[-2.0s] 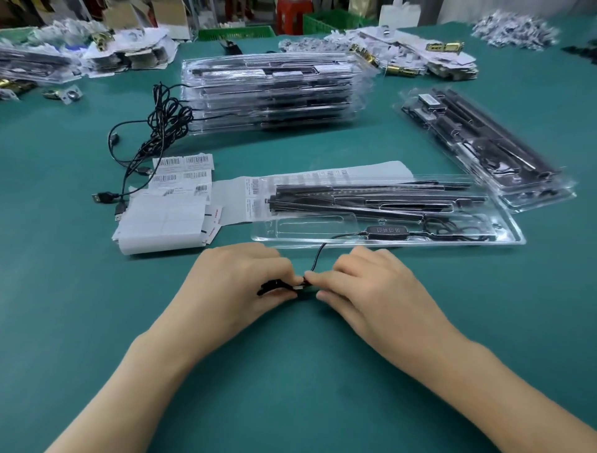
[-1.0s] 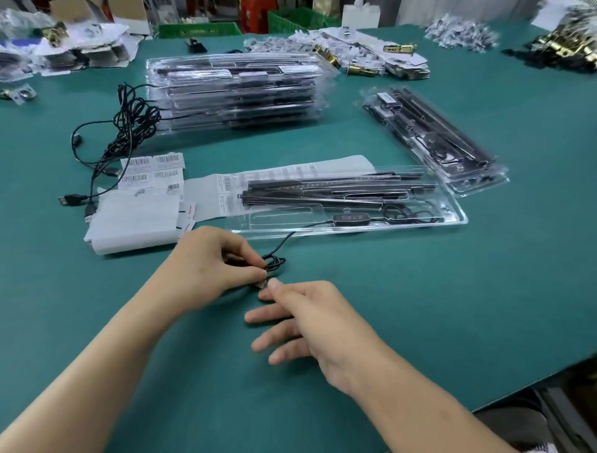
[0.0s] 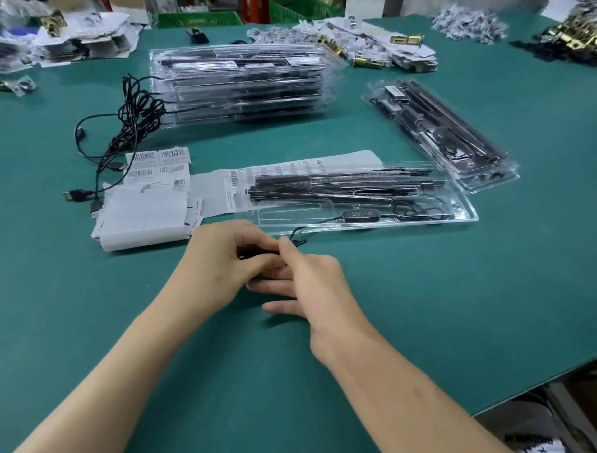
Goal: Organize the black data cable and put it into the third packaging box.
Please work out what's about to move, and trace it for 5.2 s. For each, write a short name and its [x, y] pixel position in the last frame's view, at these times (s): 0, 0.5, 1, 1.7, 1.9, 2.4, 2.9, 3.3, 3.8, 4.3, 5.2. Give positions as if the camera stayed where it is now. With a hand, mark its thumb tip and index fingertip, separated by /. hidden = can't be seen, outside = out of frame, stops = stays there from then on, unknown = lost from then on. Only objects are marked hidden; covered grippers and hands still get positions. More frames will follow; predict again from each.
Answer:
coiled black data cable: [266, 249] [273, 249] [277, 256] [329, 285] [322, 283] [315, 284] [316, 275] [315, 269] [320, 265] stops
clear plastic packaging box with grow light: [356, 197] [356, 197] [356, 197] [345, 208] [344, 207] [343, 205] [341, 204] stops
left hand: [274, 257]/[285, 253] [263, 251]/[278, 243] [260, 224]/[267, 196] [303, 264]/[293, 271] [301, 258]/[296, 264] [300, 253]/[299, 260] [302, 257]/[299, 264] [302, 254]/[300, 259] stops
right hand: [282, 242]/[257, 255] [281, 232]/[263, 249] [281, 240]/[279, 260] [331, 268]/[326, 293] [323, 264]/[319, 286] [314, 267]/[317, 288] [319, 257]/[318, 279] [320, 249]/[322, 273] [327, 262]/[324, 271] [322, 250]/[326, 261] [300, 260]/[351, 245]

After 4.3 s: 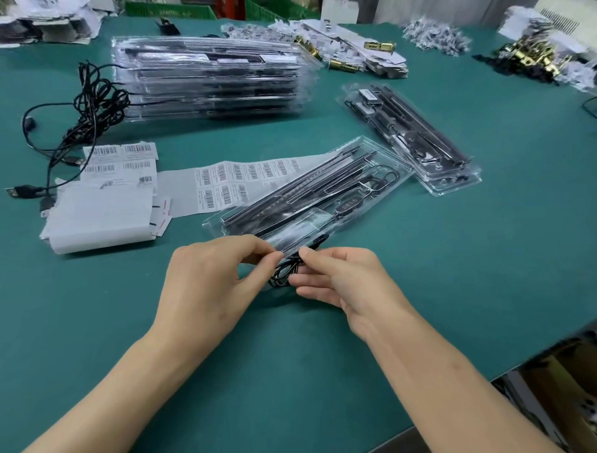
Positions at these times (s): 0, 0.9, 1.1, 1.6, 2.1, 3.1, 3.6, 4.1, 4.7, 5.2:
coiled black data cable: [291, 264] [292, 263] [289, 264] [287, 268] [290, 256] [287, 255] [288, 253] [288, 252] [288, 253] [283, 256]
left hand: [277, 254]/[274, 259] [275, 257]/[276, 260] [275, 256]/[274, 261] [272, 255]/[271, 260] [271, 258]/[274, 259] [264, 275]/[260, 272] stops
right hand: [296, 251]/[301, 262] [274, 261]/[326, 245] [278, 258]/[311, 247] [279, 287]/[306, 253] [281, 259]/[284, 232] [305, 252]/[306, 241] [323, 244]/[315, 233] [320, 233]/[321, 235] [313, 257]/[306, 245] [320, 240]/[305, 241]

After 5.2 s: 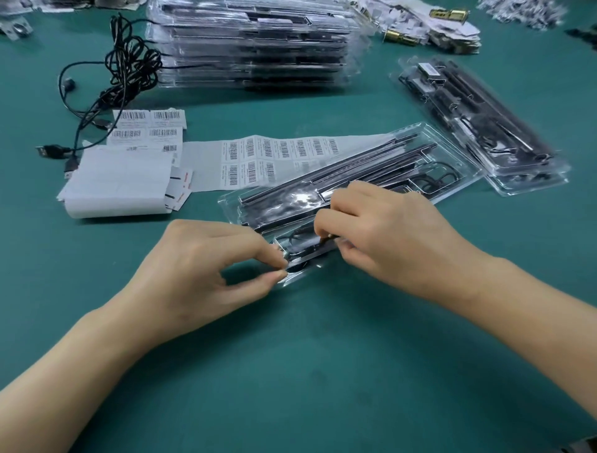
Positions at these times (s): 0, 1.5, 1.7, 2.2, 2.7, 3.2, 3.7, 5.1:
coiled black data cable: [307, 248] [295, 248] [292, 249] [294, 246] [299, 243] [299, 251] [314, 244] [291, 248]
clear plastic packaging box with grow light: [349, 191] [350, 196] [352, 195] [353, 195] [356, 196] [355, 198] [353, 197] [378, 213]
left hand: [280, 270]/[276, 267] [249, 256]/[232, 252] [255, 274]/[249, 272] [286, 330]/[273, 268] [295, 312]/[294, 261] [250, 252]/[261, 248] [306, 273]/[309, 250] [138, 191]/[115, 141]
right hand: [352, 235]/[335, 233] [309, 255]/[317, 246] [317, 247]/[320, 249] [318, 247]/[318, 247] [322, 248]/[322, 245] [313, 267]/[311, 243] [352, 251]/[348, 243] [204, 167]/[204, 168]

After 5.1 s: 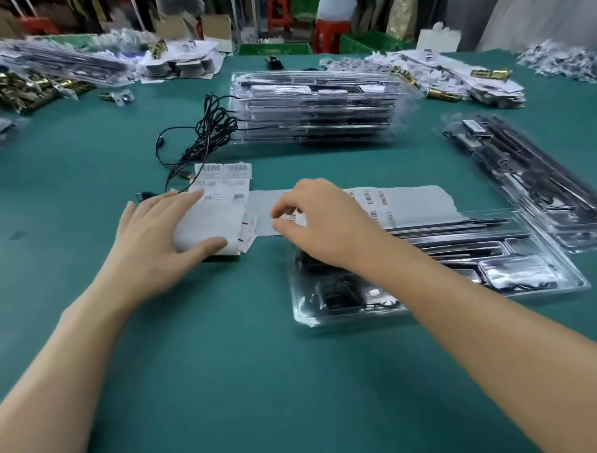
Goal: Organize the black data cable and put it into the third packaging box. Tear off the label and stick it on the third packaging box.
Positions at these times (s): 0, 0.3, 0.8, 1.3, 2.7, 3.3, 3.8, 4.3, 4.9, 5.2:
white instruction card: [248, 233] [243, 236] [260, 234] [258, 234] [413, 333] [390, 352] [394, 335] [387, 333] [388, 329] [402, 323]
left hand: [219, 236]/[201, 193] [224, 242]/[213, 210] [220, 246]/[213, 215] [225, 247]/[220, 219] [367, 312]/[364, 281] [357, 293]/[348, 290] [356, 287]/[347, 287] stops
right hand: [274, 218]/[272, 218] [254, 236]/[261, 232] [306, 209]/[299, 222] [251, 240]/[270, 227] [423, 323]/[416, 348] [390, 339]/[390, 363] [390, 333]/[380, 342] [386, 331]/[377, 342] [390, 318]/[376, 330] [399, 315]/[392, 323]

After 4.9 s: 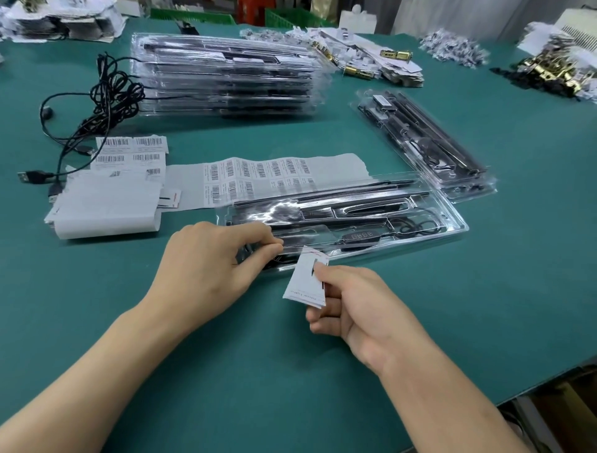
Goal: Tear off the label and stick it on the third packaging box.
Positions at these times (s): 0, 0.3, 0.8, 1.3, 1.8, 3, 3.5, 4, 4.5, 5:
clear plastic packaging box with grow light: [340, 219] [340, 218] [340, 220] [339, 218] [339, 219] [335, 212] [332, 209] stops
white instruction card: [307, 277] [317, 270] [294, 265] [295, 261] [294, 264] [293, 252] [296, 249] [298, 245] [294, 238] [295, 234]
left hand: [277, 243]/[271, 246] [276, 242]/[270, 247] [275, 245]/[276, 244] [268, 245]/[274, 243] [263, 247]/[270, 245] [273, 274]/[269, 253] [274, 247]/[273, 246] [272, 241]/[271, 244] [272, 241]/[269, 246] [272, 250]/[270, 248]
right hand: [311, 270]/[299, 282] [319, 266]/[312, 273] [307, 251]/[306, 262] [295, 261]/[314, 257] [295, 254]/[316, 259] [313, 256]/[303, 268] [315, 257]/[301, 262] [296, 256]/[284, 264] [303, 241]/[308, 258] [290, 249]/[323, 252]

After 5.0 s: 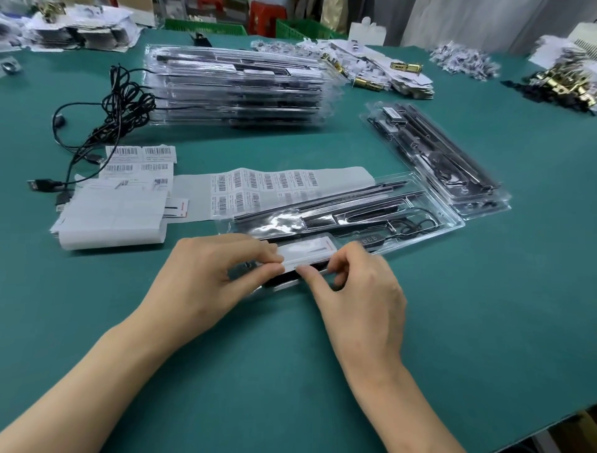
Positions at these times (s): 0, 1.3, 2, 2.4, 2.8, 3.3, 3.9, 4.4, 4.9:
coiled black data cable: hidden hidden hidden [276, 264] [274, 266] [249, 253] [245, 249] [238, 244] [238, 247]
white instruction card: [303, 253] [308, 252] [308, 252] [308, 252] [301, 259] [280, 253] [275, 257] [270, 254] [269, 256]
left hand: [278, 268]/[276, 266] [287, 287]/[301, 271] [287, 288]/[304, 269] [270, 256]/[243, 241] [255, 268]/[227, 279] [225, 257]/[217, 256] [223, 253]/[209, 251] [216, 242]/[210, 244] [215, 252]/[216, 250]
right hand: [297, 266]/[331, 270] [365, 241]/[363, 232] [366, 235]/[360, 240] [366, 232]/[360, 242] [367, 226]/[350, 232] [348, 245]/[330, 185] [347, 250]/[329, 192] stops

